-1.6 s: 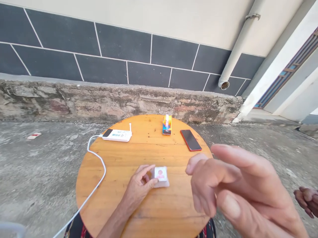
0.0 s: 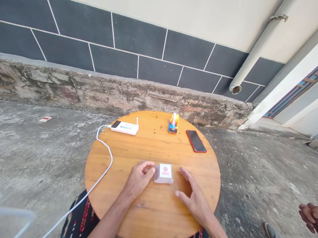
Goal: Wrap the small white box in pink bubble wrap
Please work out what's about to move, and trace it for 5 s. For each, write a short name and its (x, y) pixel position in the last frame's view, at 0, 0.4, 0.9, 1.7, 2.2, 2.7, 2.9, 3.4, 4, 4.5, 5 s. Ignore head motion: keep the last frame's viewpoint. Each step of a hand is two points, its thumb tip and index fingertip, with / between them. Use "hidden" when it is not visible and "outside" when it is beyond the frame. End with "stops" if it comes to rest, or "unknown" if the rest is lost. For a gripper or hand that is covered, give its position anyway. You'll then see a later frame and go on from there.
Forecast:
small white box with red logo: (165, 171) (165, 171) (165, 172) (166, 187) (165, 180) (163, 178) (162, 178) (162, 179) (162, 177) (161, 181) (162, 182)
pink bubble wrap: (163, 180) (163, 180) (165, 179) (165, 188) (164, 180) (162, 179) (161, 179) (162, 180) (165, 173) stops
left hand: (154, 168)/(156, 167) (155, 168)/(155, 173) (159, 177)/(161, 176) (152, 180)/(156, 180) (152, 190)/(161, 165) (158, 184)/(161, 166) (157, 185)/(161, 167) (155, 186)/(162, 167) (154, 181)/(163, 161) (152, 187)/(163, 175) (153, 186)/(162, 176)
right hand: (178, 188)/(182, 168) (180, 191)/(180, 177) (172, 187)/(171, 172) (182, 197)/(179, 193) (175, 190)/(170, 181) (169, 183)/(167, 176) (169, 178)/(166, 178) (171, 171)/(169, 176) (178, 150)/(178, 157) (174, 139)/(175, 144) (167, 137)/(168, 135)

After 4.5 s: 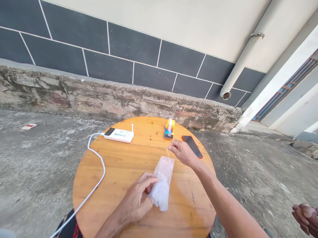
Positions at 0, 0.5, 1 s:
left hand: (148, 201)/(160, 186) (149, 200)/(158, 188) (153, 189)/(158, 183)
right hand: (170, 147)/(172, 152) (163, 144)/(164, 142) (160, 166)/(165, 166)

